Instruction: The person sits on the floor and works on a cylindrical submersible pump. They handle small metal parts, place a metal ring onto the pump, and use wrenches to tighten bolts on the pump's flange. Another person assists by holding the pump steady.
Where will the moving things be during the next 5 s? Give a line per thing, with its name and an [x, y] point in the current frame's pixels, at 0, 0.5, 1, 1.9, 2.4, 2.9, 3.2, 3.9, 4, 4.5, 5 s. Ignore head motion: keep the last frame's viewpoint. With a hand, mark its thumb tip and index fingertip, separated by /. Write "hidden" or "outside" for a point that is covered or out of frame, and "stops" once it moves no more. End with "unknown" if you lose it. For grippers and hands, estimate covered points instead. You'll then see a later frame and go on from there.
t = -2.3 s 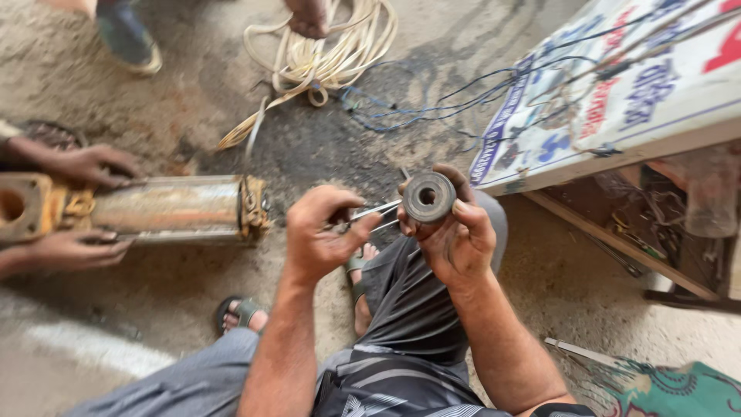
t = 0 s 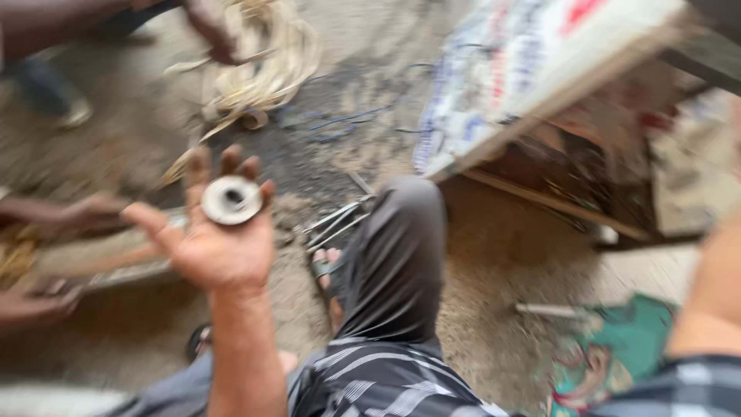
dark worn metal bearing disc: [232, 200] [189, 200] [170, 190] [180, 175] [191, 169] [194, 166] [196, 164] [199, 156] [199, 157] [220, 155] [338, 169]
shiny steel bearing disc: hidden hidden [210, 163] [219, 160] [228, 161] [231, 159] [233, 157] [235, 149] [235, 149] [247, 144] [360, 168]
left hand: [128, 213]/[201, 154] [96, 232]/[157, 161] [88, 222]/[146, 158] [175, 173]/[161, 158] [197, 180]/[158, 158] [201, 180]/[162, 154] [204, 179]/[162, 153] [205, 174]/[163, 145] [205, 174]/[165, 146] [193, 155]/[188, 140] [301, 161]/[312, 138]

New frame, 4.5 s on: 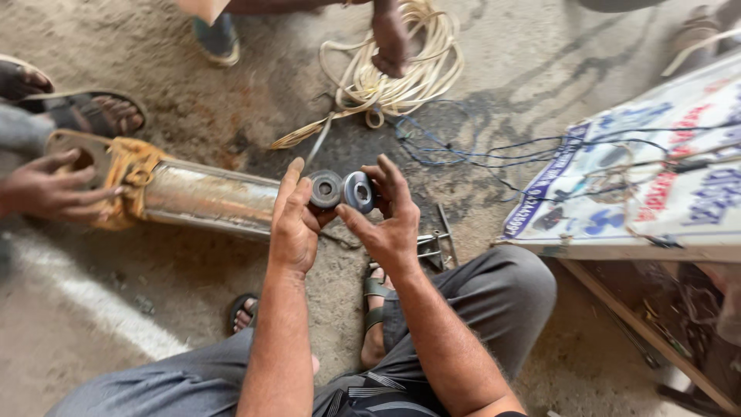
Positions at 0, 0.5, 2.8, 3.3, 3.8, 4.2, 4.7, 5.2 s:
dark worn metal bearing disc: [325, 189] [449, 269] hidden hidden hidden hidden hidden hidden
shiny steel bearing disc: [359, 192] [478, 284] hidden hidden hidden hidden hidden hidden
cylindrical submersible pump: [185, 195] [185, 195] [185, 195] [185, 195] [185, 195] [204, 201] [208, 206] [207, 206]
left hand: [302, 185]/[300, 158] [421, 258]/[430, 213] unknown
right hand: [344, 210]/[385, 159] [453, 299]/[495, 260] unknown

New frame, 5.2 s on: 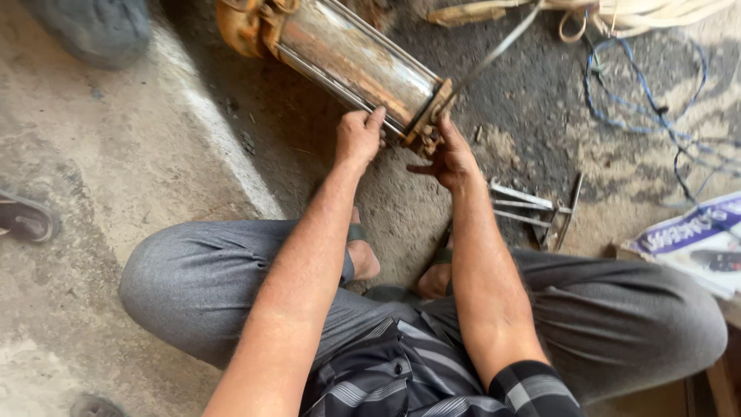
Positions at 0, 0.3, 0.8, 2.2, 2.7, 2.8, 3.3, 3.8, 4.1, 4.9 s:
cylindrical submersible pump: [342, 60] [336, 51] [337, 47] [352, 58] [340, 40] [338, 40] [340, 36] [341, 42] [358, 82] [360, 85]
left hand: [384, 108]/[381, 129] [402, 116]/[398, 135] [402, 111]/[400, 128] [405, 127]/[403, 141] [431, 77]/[427, 55] [431, 76]/[439, 60] [437, 82]/[434, 83] [440, 76]/[440, 67] [356, 134]/[347, 130] [383, 120]/[388, 118]
right hand: [448, 114]/[432, 111] [443, 108]/[436, 111] [446, 104]/[426, 122] [463, 107]/[433, 112] [462, 109]/[433, 110] [462, 108]/[438, 104] [453, 107]/[445, 99] [460, 106]/[445, 94] [464, 112]/[432, 121] [462, 108]/[432, 118]

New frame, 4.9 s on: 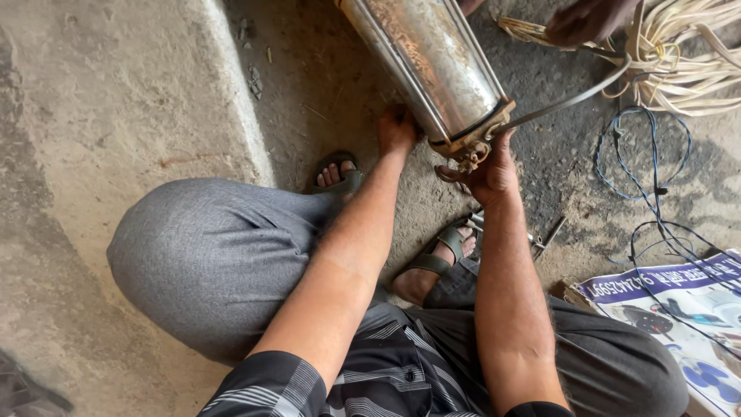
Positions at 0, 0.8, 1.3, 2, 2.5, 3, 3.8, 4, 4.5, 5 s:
cylindrical submersible pump: [423, 58] [426, 62] [412, 48] [413, 24] [401, 18] [396, 5] [412, 31] [409, 26] [386, 76] [381, 71]
left hand: [414, 99]/[416, 99] [420, 124]/[427, 111] [428, 102]/[422, 128] [485, 85]/[479, 72] [471, 83]/[486, 77] [464, 72]/[479, 70] outside outside outside outside
right hand: [515, 124]/[467, 117] [513, 128]/[467, 121] [518, 133]/[466, 120] [514, 134]/[473, 114] [492, 133]/[487, 116] [487, 121]/[477, 104] [492, 121]/[475, 103] [488, 120]/[477, 102] stops

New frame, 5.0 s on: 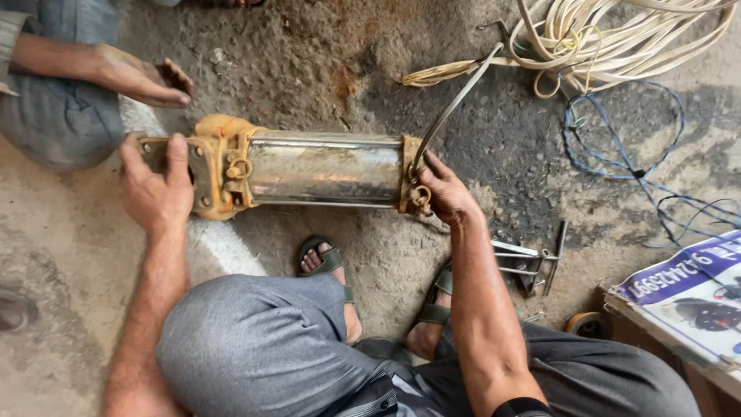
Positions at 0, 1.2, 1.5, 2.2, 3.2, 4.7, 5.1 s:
round orange pump end cap: [587, 327] [587, 327] [587, 327] [587, 327] [587, 327] [596, 342] [568, 293]
T-handle socket wrench: [515, 271] [515, 271] [515, 271] [495, 298] [537, 269] stops
steel ring spanner: [515, 249] [515, 249] [515, 249] [486, 261] [570, 251] stops
small open-ended spanner: [495, 258] [495, 258] [495, 258] [476, 265] [476, 249] stops
left hand: [183, 139]/[142, 134] [185, 151]/[155, 133] [192, 147]/[199, 139] [189, 150]/[209, 133] [198, 186]/[143, 153] [236, 248]/[228, 228] [259, 289]/[249, 268]
right hand: [422, 170]/[420, 148] [584, 208]/[577, 214] [511, 257]/[528, 240] [496, 278]/[498, 252] [660, 246]/[678, 215] [564, 346]/[593, 348] [561, 325]/[575, 326]

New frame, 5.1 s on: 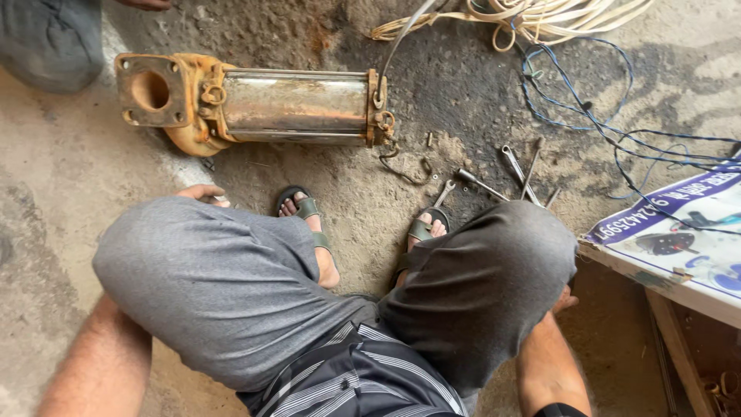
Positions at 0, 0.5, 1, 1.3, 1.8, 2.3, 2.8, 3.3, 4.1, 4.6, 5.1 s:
round orange pump end cap: [530, 232] [486, 158] [429, 93] [430, 95] [447, 89] [454, 88] [467, 82] [484, 124] stops
bunch of small metal nuts: hidden hidden [425, 92] [442, 91] [442, 91] [442, 91] [442, 91] [442, 91] [442, 91] [442, 91] hidden
left hand: [224, 206]/[218, 192] [199, 200]/[192, 193] outside outside outside outside outside outside outside/[198, 14] [156, 159]/[147, 141] [323, 98]/[316, 77]
right hand: [528, 273]/[542, 274] [473, 183]/[479, 180] [450, 112]/[444, 103] [449, 115]/[465, 95] [466, 92]/[467, 94] [441, 124]/[447, 113] [449, 109]/[483, 76] [491, 155]/[511, 128] [451, 117]/[455, 115] [447, 107]/[444, 103] [406, 57]/[402, 51]

